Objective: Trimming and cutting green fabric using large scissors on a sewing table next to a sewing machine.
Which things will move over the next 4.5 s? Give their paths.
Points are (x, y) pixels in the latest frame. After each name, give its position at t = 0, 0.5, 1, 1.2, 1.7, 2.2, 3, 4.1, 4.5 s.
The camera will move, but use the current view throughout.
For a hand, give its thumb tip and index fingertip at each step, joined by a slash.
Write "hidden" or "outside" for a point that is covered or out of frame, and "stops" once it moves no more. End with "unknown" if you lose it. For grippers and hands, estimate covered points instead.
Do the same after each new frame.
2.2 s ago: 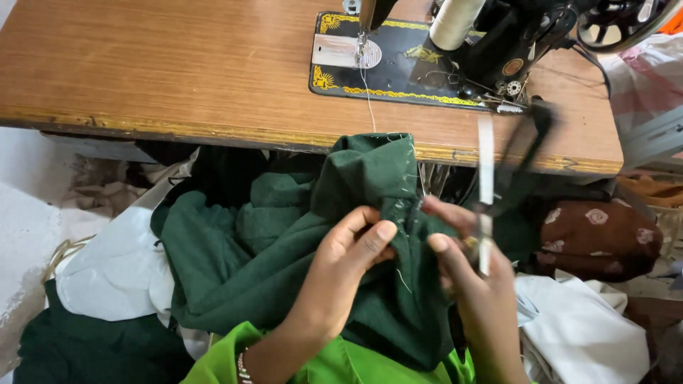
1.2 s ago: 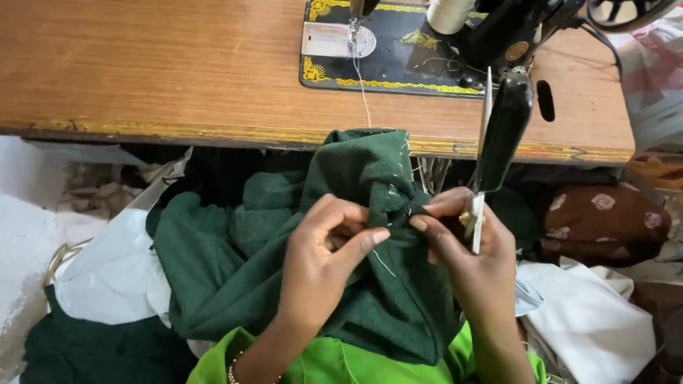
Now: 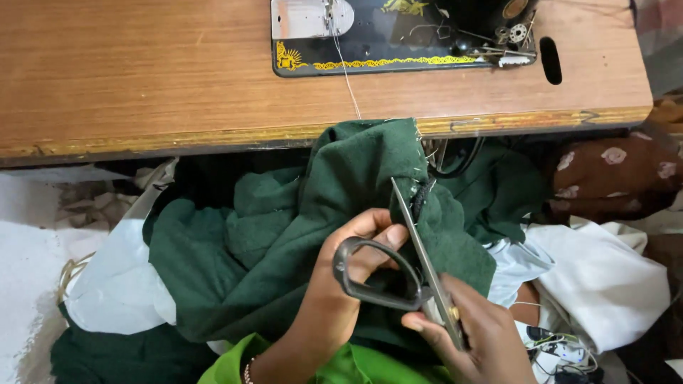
large black-handled scissors: (432, 293) (414, 298) (402, 283) (412, 265) (421, 240) (415, 292) (407, 302) (409, 309) (424, 311)
dark green garment with white stitches: (318, 229) (318, 240) (310, 236) (306, 240) (301, 241) (299, 245) (304, 241) (297, 250) (305, 251)
left hand: (403, 232)/(408, 242) (389, 237)/(400, 242) (373, 221)/(382, 219) (387, 232)/(383, 224) (372, 224)/(380, 217) (370, 223)/(372, 215) (359, 232)/(365, 221) (355, 240)/(351, 228) (381, 264)/(373, 259)
right hand: (407, 320)/(421, 308) (401, 310)/(409, 307) (389, 289)/(406, 292) (393, 283)/(398, 269) (403, 264)/(407, 261) (392, 314)/(402, 297) (392, 311)/(390, 301) (400, 326)/(409, 302) (407, 324)/(411, 313)

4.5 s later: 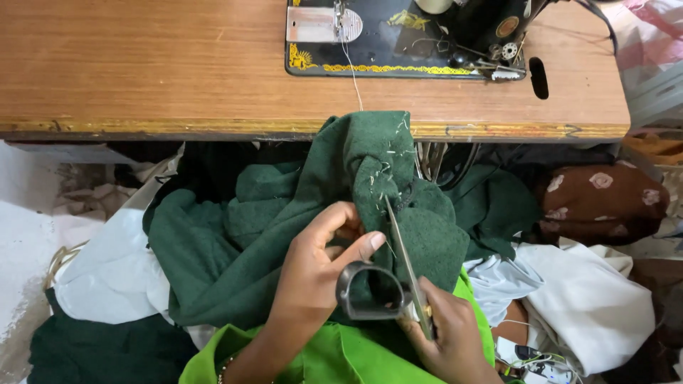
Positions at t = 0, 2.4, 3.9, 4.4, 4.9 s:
large black-handled scissors: (416, 299) (519, 290) (411, 293) (405, 306) (420, 300)
left hand: (380, 238)/(373, 235) (381, 231)/(365, 227) (367, 255)/(348, 252) (344, 227)/(339, 232) (361, 255)/(353, 256)
right hand: (399, 310)/(404, 301) (464, 356)/(463, 367) (389, 309)/(389, 302) (396, 317)/(393, 291) (404, 310)/(401, 296)

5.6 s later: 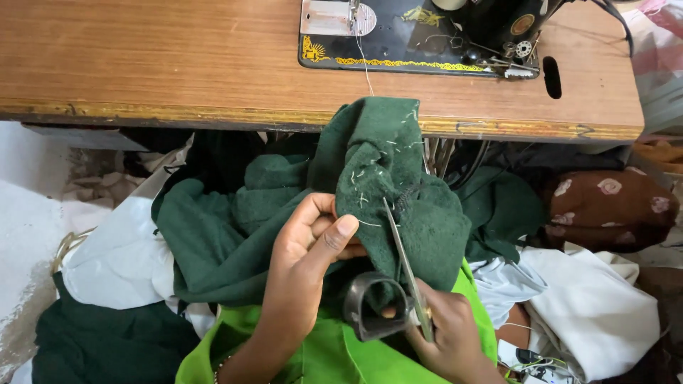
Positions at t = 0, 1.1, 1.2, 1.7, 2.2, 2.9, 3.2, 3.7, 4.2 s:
large black-handled scissors: (416, 299) hidden hidden hidden hidden (444, 308) (431, 303) (430, 314) (427, 316)
dark green garment with white stitches: (318, 208) (320, 203) (320, 202) (323, 196) (326, 193) (315, 214) (320, 213) (327, 213) (327, 213)
left hand: (350, 220)/(351, 221) (404, 245)/(383, 229) (411, 250)/(396, 240) (410, 227)/(391, 227) (406, 233)/(389, 229) (380, 242)/(364, 246) (379, 246)/(360, 250) (373, 256)/(352, 261) (357, 245)/(335, 252)

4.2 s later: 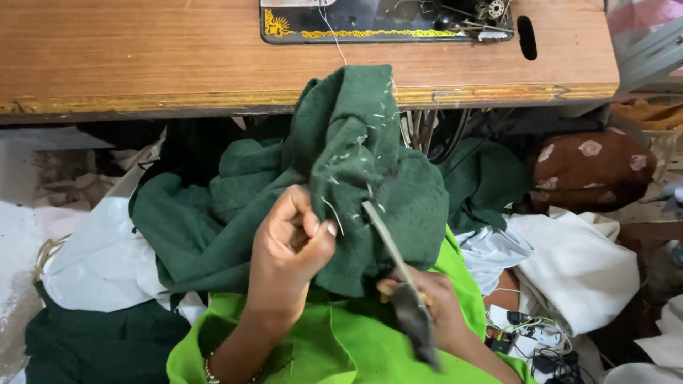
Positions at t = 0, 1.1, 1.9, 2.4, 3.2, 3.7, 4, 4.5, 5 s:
large black-handled scissors: (411, 288) (455, 176) (432, 169) (499, 203) (422, 281) (413, 267) (415, 252) (408, 278) (409, 281)
dark green garment with white stitches: (299, 192) (297, 192) (292, 195) (289, 196) (285, 199) stops
left hand: (334, 223)/(310, 232) (383, 220)/(360, 212) (367, 194)/(352, 197) (376, 201)/(370, 203) (379, 223)/(372, 232) (376, 229)/(364, 240) (376, 234)/(367, 239) (352, 213)/(356, 214) (358, 220)/(358, 227)
right hand: (388, 293)/(386, 290) (411, 205)/(414, 198) (393, 184)/(399, 186) (451, 208)/(436, 195) (420, 284)/(410, 280) (405, 274)/(400, 274) (401, 274)/(400, 282) (398, 282)/(395, 281) (408, 281)/(399, 279)

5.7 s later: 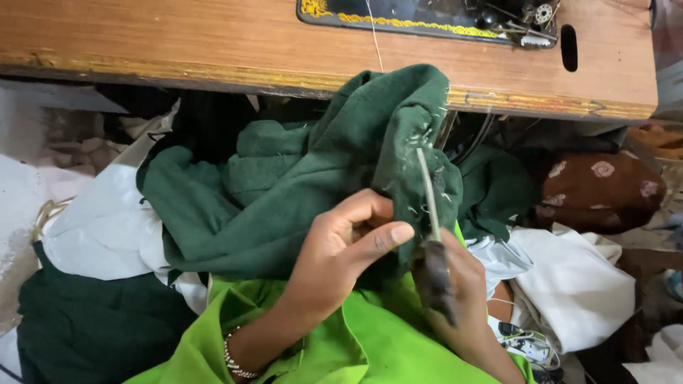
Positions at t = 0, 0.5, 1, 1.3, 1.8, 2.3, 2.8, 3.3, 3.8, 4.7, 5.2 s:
large black-handled scissors: (438, 247) (484, 219) (526, 232) (572, 256) (422, 291) (422, 274) (460, 286) (415, 275) (408, 268) (459, 182) (439, 175)
left hand: (403, 226)/(400, 226) (408, 229)/(400, 217) (416, 235)/(387, 234) (403, 221)/(379, 219) (395, 229)/(361, 232) (405, 245)/(373, 244) (384, 214)/(361, 218) (366, 208)/(350, 215) (346, 201)/(340, 212) (366, 162)/(339, 158) (373, 218)/(354, 213)
right hand: (413, 259)/(411, 271) (438, 222)/(435, 203) (472, 216)/(460, 222) (498, 232)/(482, 232) (404, 285)/(407, 288) (408, 273)/(414, 285) (424, 263)/(422, 276) (401, 262)/(408, 273) (412, 266)/(412, 270) (421, 197)/(424, 194) (410, 188)/(415, 195)

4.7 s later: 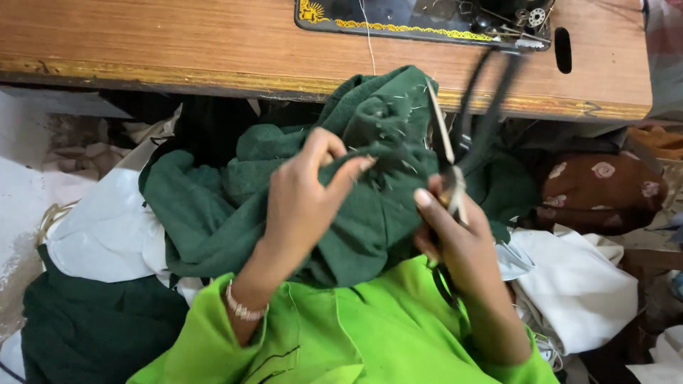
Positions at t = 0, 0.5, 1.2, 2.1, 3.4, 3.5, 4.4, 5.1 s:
large black-handled scissors: (456, 183) (436, 176) (449, 131) (413, 137) (397, 245) (394, 245) (398, 263) (409, 255)
dark green garment with white stitches: (304, 190) (302, 186) (304, 177) (290, 171) (306, 172) stops
left hand: (363, 164)/(337, 161) (371, 220)/(352, 215) (363, 181)/(361, 182) (366, 173)/(348, 166) (377, 200)/(378, 196) (379, 201)/(381, 193) (356, 195)/(355, 194) (375, 219)/(363, 223)
right hand: (418, 198)/(422, 196) (408, 190)/(413, 197) (415, 139)/(424, 139) (387, 147)/(390, 154) (399, 245)/(393, 242) (397, 252)/(391, 245) (396, 252)/(386, 250) (386, 258)/(390, 264)

